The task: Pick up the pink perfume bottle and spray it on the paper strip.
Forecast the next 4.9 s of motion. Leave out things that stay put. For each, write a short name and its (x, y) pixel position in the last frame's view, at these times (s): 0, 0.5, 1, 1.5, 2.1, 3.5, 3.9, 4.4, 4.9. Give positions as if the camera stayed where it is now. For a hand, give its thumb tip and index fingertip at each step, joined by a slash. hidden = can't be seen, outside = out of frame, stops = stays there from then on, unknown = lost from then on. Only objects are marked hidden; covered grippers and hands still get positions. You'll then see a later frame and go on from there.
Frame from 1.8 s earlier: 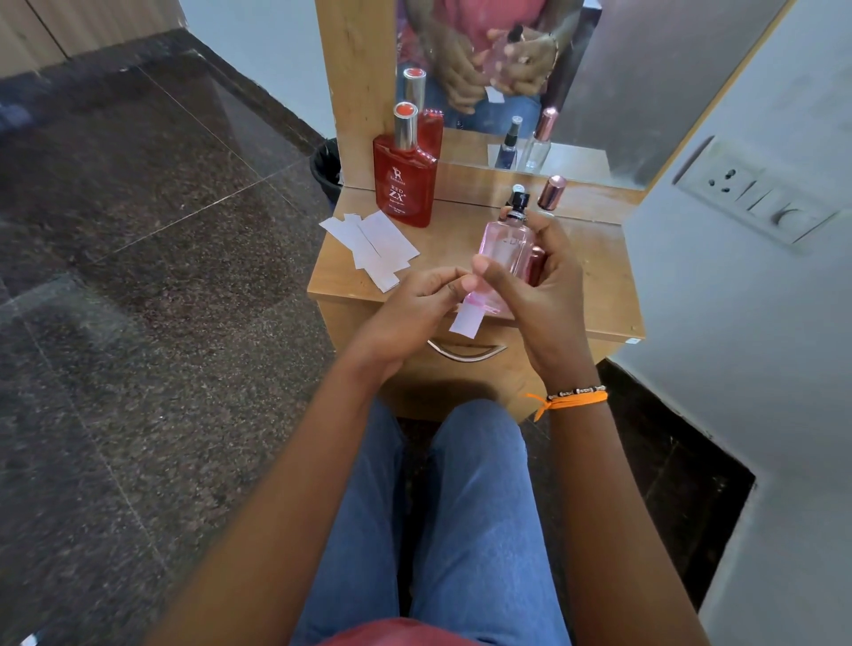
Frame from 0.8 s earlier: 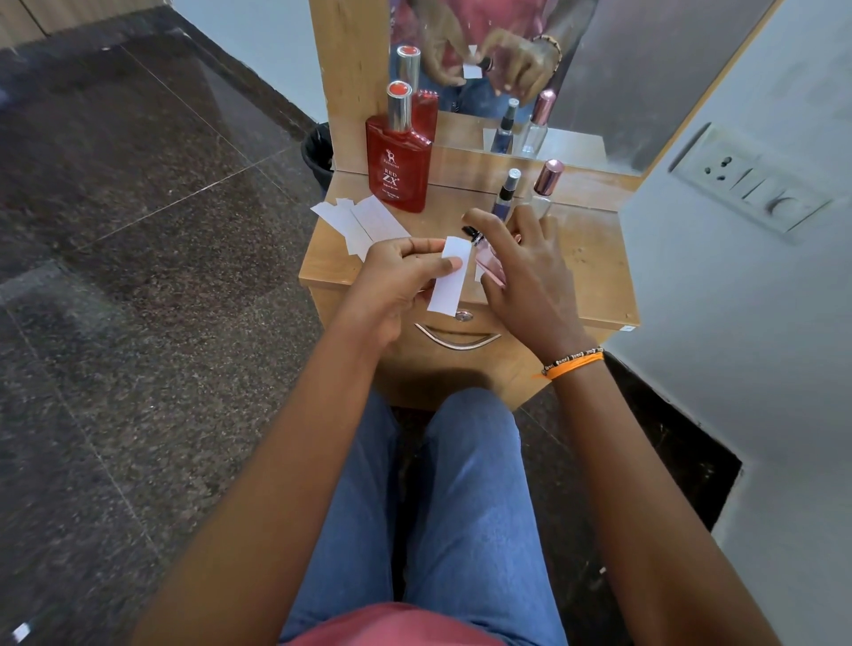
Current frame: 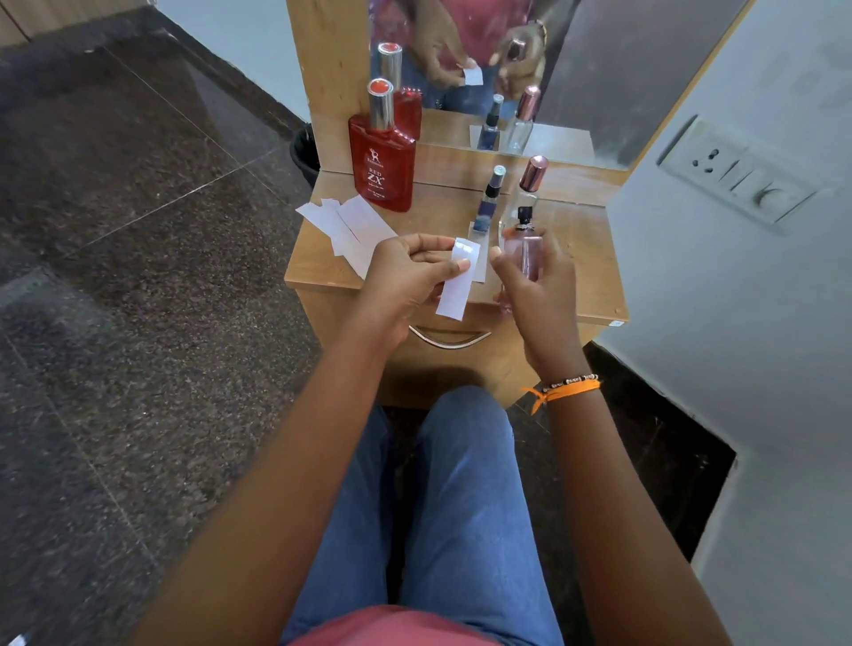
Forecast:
pink perfume bottle: (519, 258) (574, 269) (594, 255) (606, 251) (592, 255) (548, 268) (558, 272) (587, 245) (553, 212)
metallic pink perfume cap: hidden hidden hidden hidden hidden (579, 225) (594, 224) (622, 204) (575, 176)
white paper strip: (458, 278) (533, 280) (541, 272) (537, 263) stops
left hand: (467, 260)/(456, 242) (534, 271)/(512, 239) (540, 270)/(547, 263) (538, 268)/(542, 252) (540, 249)/(556, 236) (542, 286)/(533, 253) (553, 289)/(545, 258) (548, 270)/(545, 240) (541, 287)/(543, 268)
right hand: (491, 247)/(502, 235) (547, 263)/(552, 246) (569, 249)/(578, 238) (580, 246)/(590, 235) (568, 236)/(577, 230) (572, 227)/(572, 198) (569, 232)/(592, 200) (586, 257)/(592, 218) (557, 221)/(563, 186)

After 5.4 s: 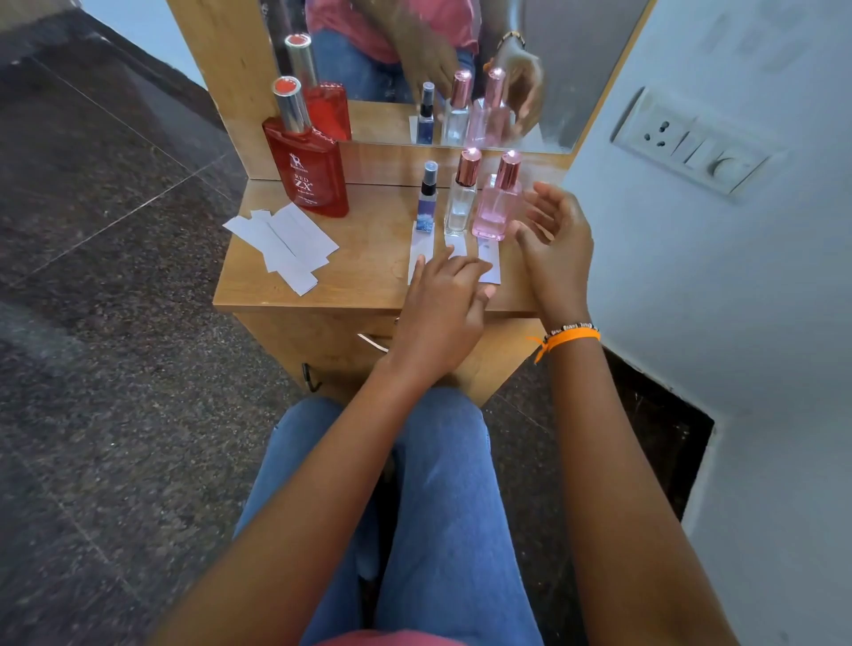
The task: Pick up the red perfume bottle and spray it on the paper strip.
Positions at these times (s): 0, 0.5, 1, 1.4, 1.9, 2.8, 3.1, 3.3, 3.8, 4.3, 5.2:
red perfume bottle: (307, 169) (307, 169) (307, 169) (307, 169) (307, 169) (314, 169) (338, 169) (366, 237) (377, 290) (386, 306) (393, 298)
silver perfume cap with red top: (292, 103) (292, 103) (292, 103) (292, 103) (292, 103) (298, 109) (319, 86) (355, 140) (399, 218) (397, 240) (414, 222)
white paper strip: (307, 229) (307, 229) (307, 229) (310, 231) (315, 213) (298, 246) (293, 235) (301, 214) (354, 233) (367, 244) (367, 237)
left hand: (482, 282)/(486, 257) (305, 286)/(325, 268) (294, 281)/(277, 243) (300, 279)/(288, 242) (299, 265)/(285, 232) (283, 236)/(292, 223) (272, 223)/(295, 208) (283, 199)/(313, 205) (378, 276)/(365, 248) (374, 287)/(374, 261) (389, 281)/(378, 253)
right hand: (512, 228)/(529, 192) (347, 263)/(339, 260) (323, 244)/(335, 235) (318, 238)/(335, 229) (324, 235)/(330, 245) (321, 172)/(325, 140) (346, 173)/(348, 127) (377, 223)/(380, 184) (365, 224)/(402, 189) (397, 232)/(393, 187) (378, 240)/(400, 195)

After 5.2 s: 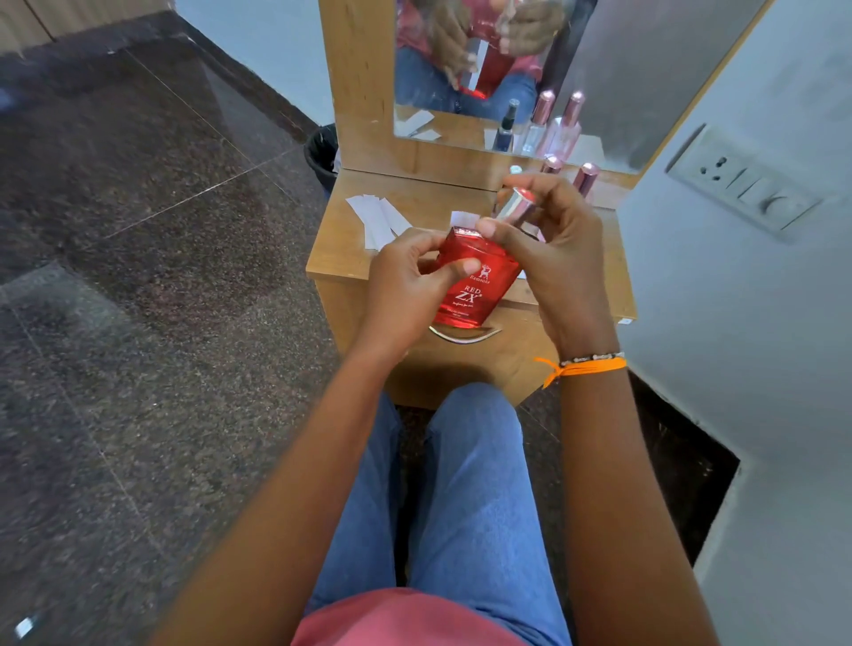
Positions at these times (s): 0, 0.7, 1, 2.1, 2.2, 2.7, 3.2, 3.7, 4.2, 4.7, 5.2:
red perfume bottle: (475, 278) (488, 287) (504, 289) (511, 338) (513, 340) (530, 337) (543, 339) (588, 350) (640, 333) (637, 331) (631, 326)
silver perfume cap with red top: (515, 209) (546, 247) (557, 247) (541, 275) (540, 272) (540, 268) (556, 272) (645, 304) (710, 291) (704, 291) (695, 287)
white paper strip: (465, 221) (476, 223) (491, 219) (469, 283) (471, 287) (459, 308) (467, 301) (536, 284) (609, 268) (597, 263) (604, 252)
left hand: (477, 262)/(469, 237) (489, 259)/(482, 242) (511, 239)/(500, 238) (479, 266)/(466, 239) (480, 273)/(474, 260) (479, 289)/(474, 275) (478, 287)/(476, 273) (536, 272)/(528, 268) (591, 267)/(594, 249) (579, 259)/(582, 247) (596, 240)/(606, 243)
right hand: (480, 223)/(501, 187) (487, 253)/(517, 200) (528, 235)/(544, 188) (492, 286)/(510, 250) (489, 290)/(500, 255) (491, 284)/(496, 260) (511, 282)/(518, 253) (590, 289)/(617, 266) (652, 273)/(679, 260) (650, 273)/(677, 262) (635, 273)/(672, 261)

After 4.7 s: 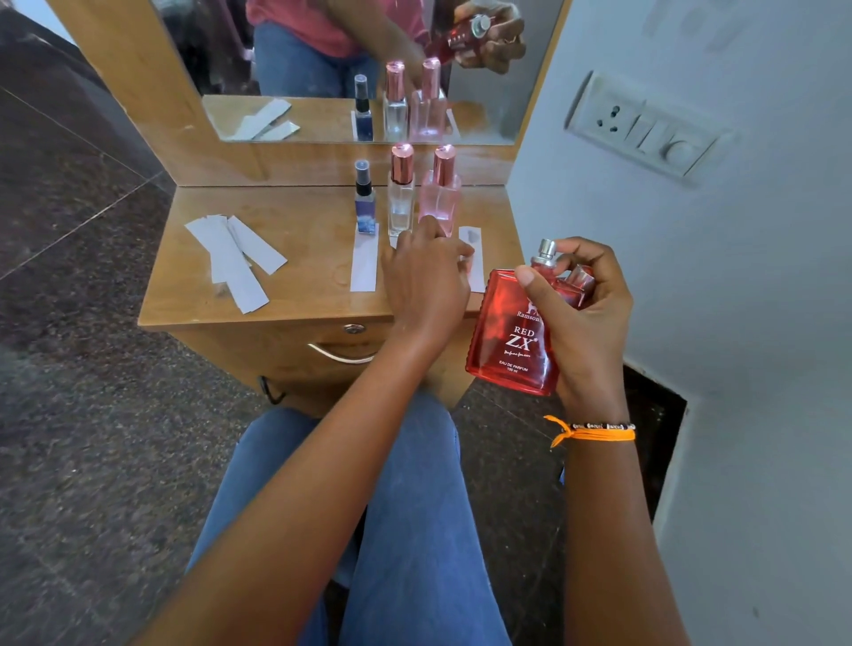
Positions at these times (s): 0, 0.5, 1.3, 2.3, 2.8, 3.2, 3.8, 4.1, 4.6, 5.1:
red perfume bottle: (522, 332) (511, 330) (442, 347) (441, 333) (437, 327) (434, 326) (439, 332) (452, 345) (497, 278) (498, 202)
silver perfume cap with red top: (579, 280) (566, 278) (514, 256) (466, 265) (461, 251) (459, 256) (468, 263) (480, 266) (527, 209) (526, 139)
left hand: (463, 252)/(466, 236) (464, 233)/(479, 233) (441, 342)/(433, 298) (433, 331)/(426, 279) (429, 319)/(428, 268) (429, 322)/(423, 269) (438, 327)/(431, 273) (447, 333)/(448, 290) (457, 272)/(448, 230) (432, 289)/(441, 275)
right hand: (523, 265)/(553, 246) (506, 268)/(542, 248) (490, 258)/(498, 218) (448, 261)/(463, 263) (451, 253)/(434, 212) (434, 250)/(455, 229) (444, 268)/(467, 236) (459, 262)/(459, 223) (502, 281)/(512, 245) (506, 204)/(521, 174)

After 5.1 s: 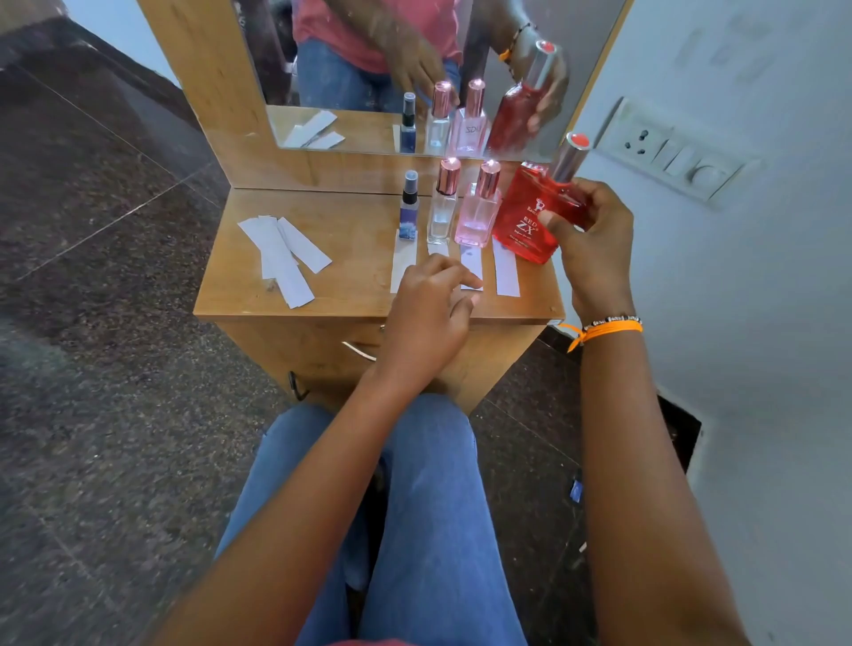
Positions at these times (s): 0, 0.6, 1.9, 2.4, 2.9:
pile of white paper strips: (282, 254) (282, 254) (282, 254) (268, 247) (243, 240)
left hand: (471, 294)/(479, 281) (467, 295)/(478, 285) (351, 321)/(348, 276) (279, 291)/(261, 250) (245, 279)/(236, 235)
right hand: (544, 217)/(559, 190) (534, 217)/(550, 187) (452, 282)/(433, 252) (304, 281)/(296, 241) (281, 266)/(275, 230)

